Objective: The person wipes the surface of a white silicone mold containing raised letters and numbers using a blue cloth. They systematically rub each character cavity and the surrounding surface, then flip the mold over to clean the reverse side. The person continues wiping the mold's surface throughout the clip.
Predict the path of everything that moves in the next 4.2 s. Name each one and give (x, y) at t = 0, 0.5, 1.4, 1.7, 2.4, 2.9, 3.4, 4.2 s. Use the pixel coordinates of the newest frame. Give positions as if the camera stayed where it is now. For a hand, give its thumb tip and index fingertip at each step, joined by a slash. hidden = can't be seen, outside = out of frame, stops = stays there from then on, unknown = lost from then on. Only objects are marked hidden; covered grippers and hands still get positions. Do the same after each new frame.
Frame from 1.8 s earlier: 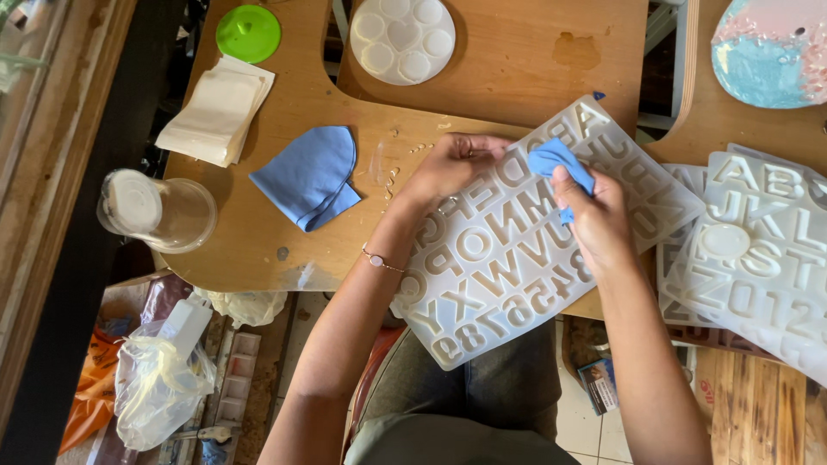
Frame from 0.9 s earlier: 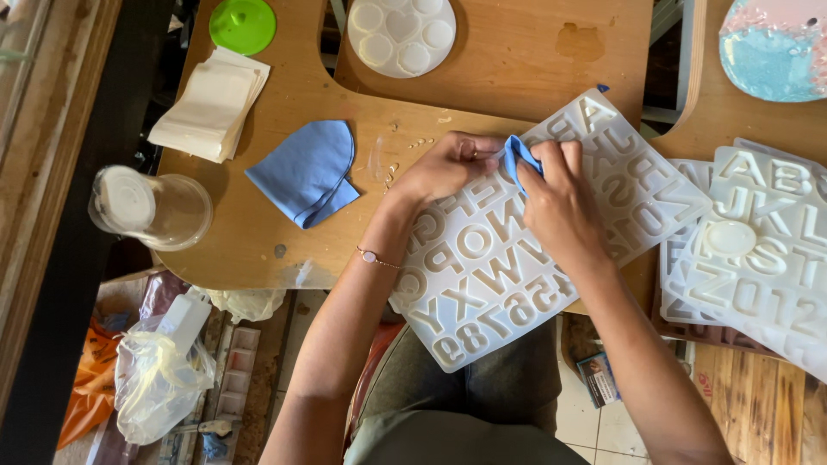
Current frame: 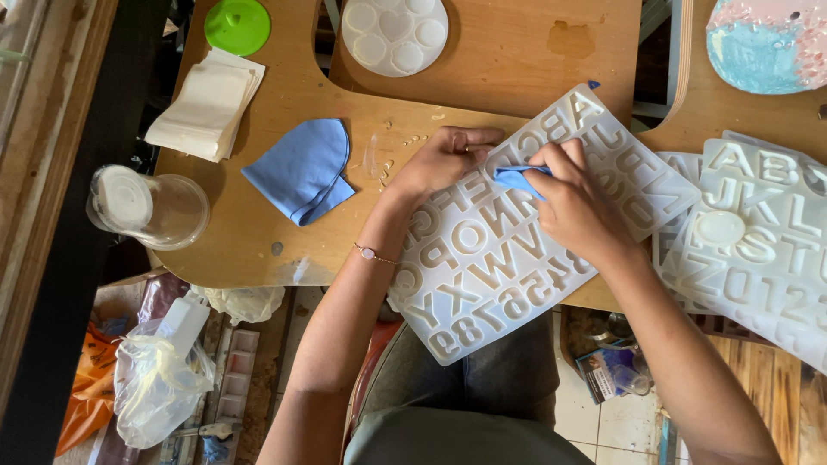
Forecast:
blue wiping cloth: (519, 178) (557, 145) (522, 159) (528, 165) (520, 175) (519, 162) (541, 158) (516, 181)
left hand: (489, 154)/(511, 135) (488, 151)/(510, 129) (483, 155)/(500, 129) (484, 156)/(500, 126) (491, 152)/(495, 107) (486, 143)/(494, 117) (495, 148)/(499, 133) (491, 148)/(495, 135)
right hand: (540, 183)/(531, 189) (557, 163)/(553, 169) (544, 165)/(521, 162) (557, 166)/(533, 171) (516, 179)/(514, 191) (518, 167)/(510, 187) (539, 161)/(528, 167) (533, 188)/(526, 195)

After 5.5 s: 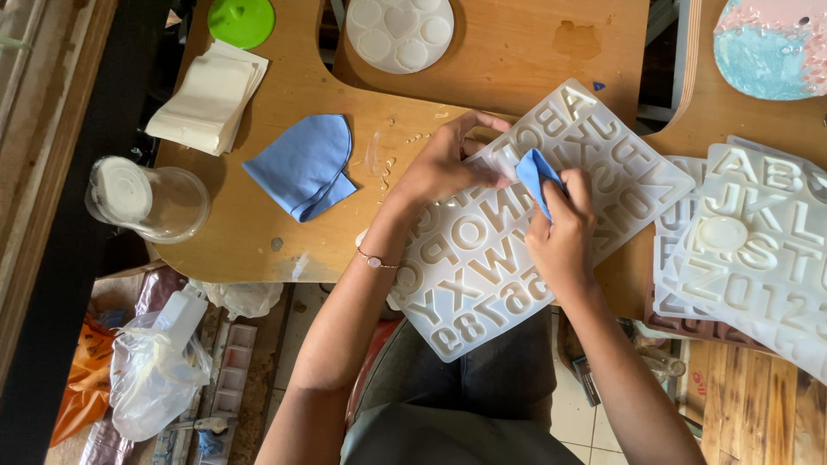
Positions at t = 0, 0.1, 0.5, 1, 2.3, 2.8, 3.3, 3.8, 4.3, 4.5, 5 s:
blue wiping cloth: (538, 176) (537, 176) (529, 185) (521, 181) (548, 162) (562, 135) (525, 158) (557, 145) (530, 136) (520, 142) (601, 143)
left hand: (508, 188)/(510, 132) (509, 187)/(509, 132) (506, 186)/(503, 131) (502, 185)/(507, 127) (499, 164)/(506, 150) (506, 135)/(515, 141) (499, 137)/(506, 150) (499, 136)/(505, 151) (500, 136)/(504, 141) (494, 134)/(501, 141) (502, 132)/(503, 134)
right hand: (544, 188)/(540, 200) (543, 189)/(539, 202) (539, 193)/(530, 201) (527, 189)/(523, 199) (549, 169)/(545, 178) (560, 143)/(551, 161) (539, 165)/(523, 161) (553, 158)/(546, 164) (536, 144)/(529, 147) (529, 151)/(515, 146) (594, 139)/(590, 155)

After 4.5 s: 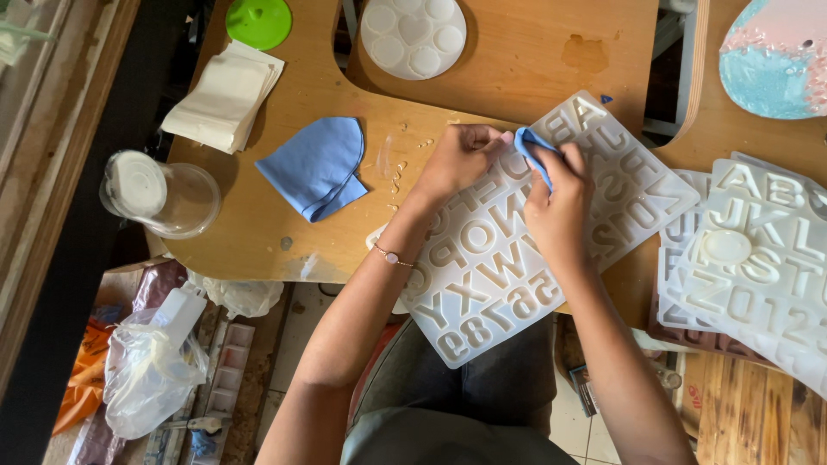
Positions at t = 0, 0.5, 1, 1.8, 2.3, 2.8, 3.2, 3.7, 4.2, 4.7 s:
blue wiping cloth: (532, 150) (612, 154) (602, 143) (539, 143) (551, 141) (558, 152) (557, 153) (608, 160) (599, 180) (625, 184)
left hand: (506, 141)/(513, 148) (513, 140)/(514, 142) (532, 132)/(530, 129) (520, 136)/(522, 132) (513, 141)/(519, 133) (513, 139)/(520, 132) (512, 140)/(522, 131) (526, 144)/(529, 120) stops
right hand: (541, 159)/(528, 154) (605, 149)/(600, 165) (592, 140)/(588, 153) (559, 130)/(557, 149) (570, 152)/(550, 145) (566, 164)/(560, 177) (555, 161)/(554, 178) (597, 162)/(594, 169) (611, 160)/(587, 175) (658, 166)/(644, 166)

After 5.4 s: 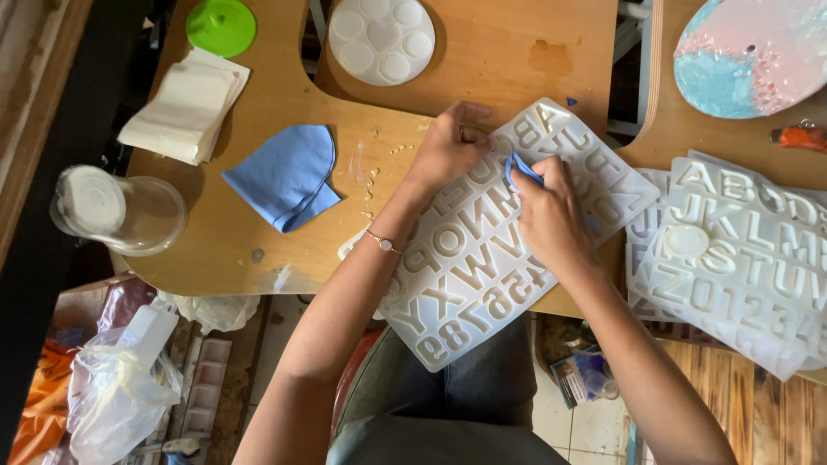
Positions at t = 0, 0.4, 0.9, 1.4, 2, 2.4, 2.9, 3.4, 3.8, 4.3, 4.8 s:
blue wiping cloth: (522, 172) (524, 168) (530, 170) (540, 181) (531, 159) (529, 156) (514, 141) (548, 141) (528, 132) (530, 146) (552, 155)
left hand: (491, 147)/(492, 119) (491, 146)/(489, 116) (490, 147)/(487, 115) (493, 142)/(489, 110) (493, 142)/(499, 125) (495, 133)/(500, 127) (493, 133)/(498, 126) (492, 134)/(498, 125) (497, 137)/(501, 132) (497, 136)/(499, 135) (493, 135)/(499, 126)
right hand: (524, 190)/(512, 172) (529, 188)/(515, 170) (535, 184)/(519, 171) (538, 186)/(522, 176) (538, 155)/(524, 140) (538, 153)/(523, 137) (512, 152)/(500, 141) (545, 137)/(530, 133) (533, 130)/(507, 131) (536, 139)/(516, 139) (551, 145)/(538, 139)

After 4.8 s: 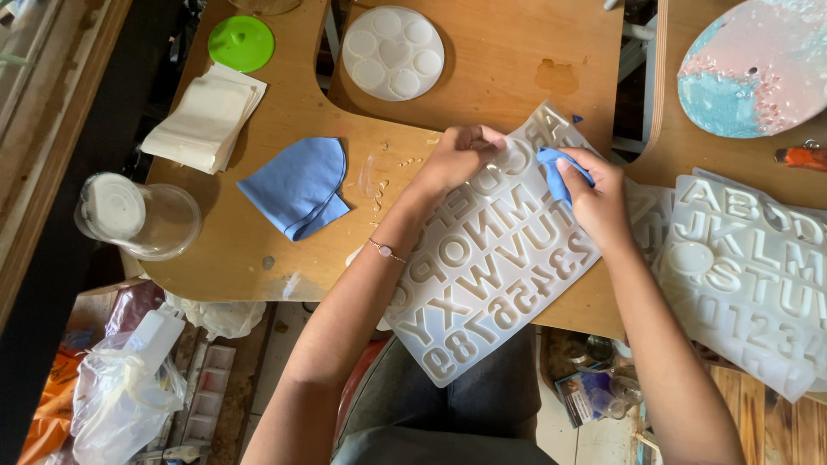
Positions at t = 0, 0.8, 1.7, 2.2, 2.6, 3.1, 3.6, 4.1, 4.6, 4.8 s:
blue wiping cloth: (558, 171) (539, 158) (524, 186) (530, 178) (538, 181) (538, 183) (524, 185) (527, 178) (546, 185) (529, 174)
left hand: (501, 150)/(507, 141) (501, 149)/(509, 140) (502, 150)/(505, 144) (507, 156)/(501, 146) (508, 182)/(500, 148) (506, 175)/(495, 141) (499, 178)/(495, 139) (498, 161)/(491, 131) (482, 162)/(487, 128) (485, 163)/(488, 126)
right hand: (558, 161)/(544, 155) (551, 152)/(531, 143) (521, 182)/(511, 179) (534, 170)/(525, 164) (541, 170)/(530, 166) (545, 174)/(533, 167) (520, 181)/(512, 175) (529, 183)/(511, 168) (549, 183)/(528, 170) (531, 179)/(508, 163)

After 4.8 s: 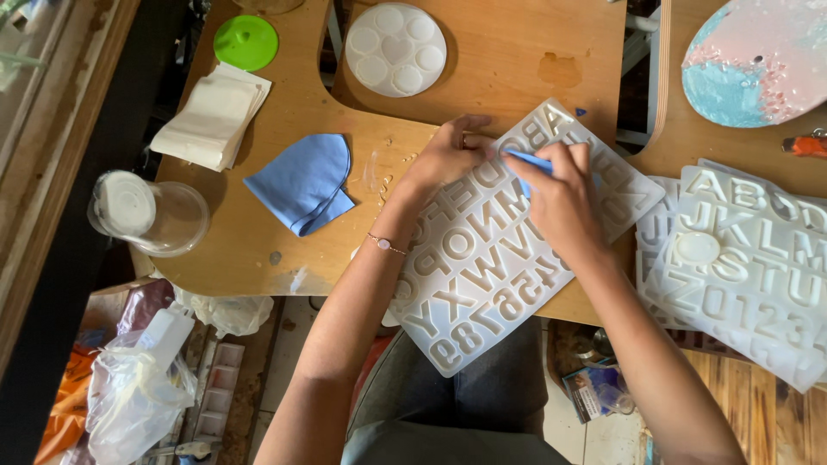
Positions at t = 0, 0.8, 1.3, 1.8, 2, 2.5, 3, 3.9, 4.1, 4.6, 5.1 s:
white silicone alphabet and number mold: (522, 238) (522, 239) (520, 237) (505, 237) (491, 233) (456, 242) stops
blue wiping cloth: (531, 165) (522, 170) (531, 181) (529, 211) (523, 227) (575, 274) (585, 247) (536, 177) (536, 183) (532, 197) (549, 196)
left hand: (487, 156)/(490, 119) (490, 154)/(481, 110) (489, 154)/(479, 111) (488, 154)/(504, 133) (474, 149)/(492, 131) (471, 161)/(494, 152) (516, 164)/(521, 155) stops
right hand: (534, 171)/(510, 154) (522, 178)/(500, 158) (540, 194)/(512, 179) (530, 222)/(514, 193) (522, 228)/(505, 201) (568, 262)/(551, 242) (576, 221)/(560, 205) (536, 179)/(524, 167) (534, 184)/(521, 174) (536, 195)/(528, 189) (557, 202)/(549, 193)

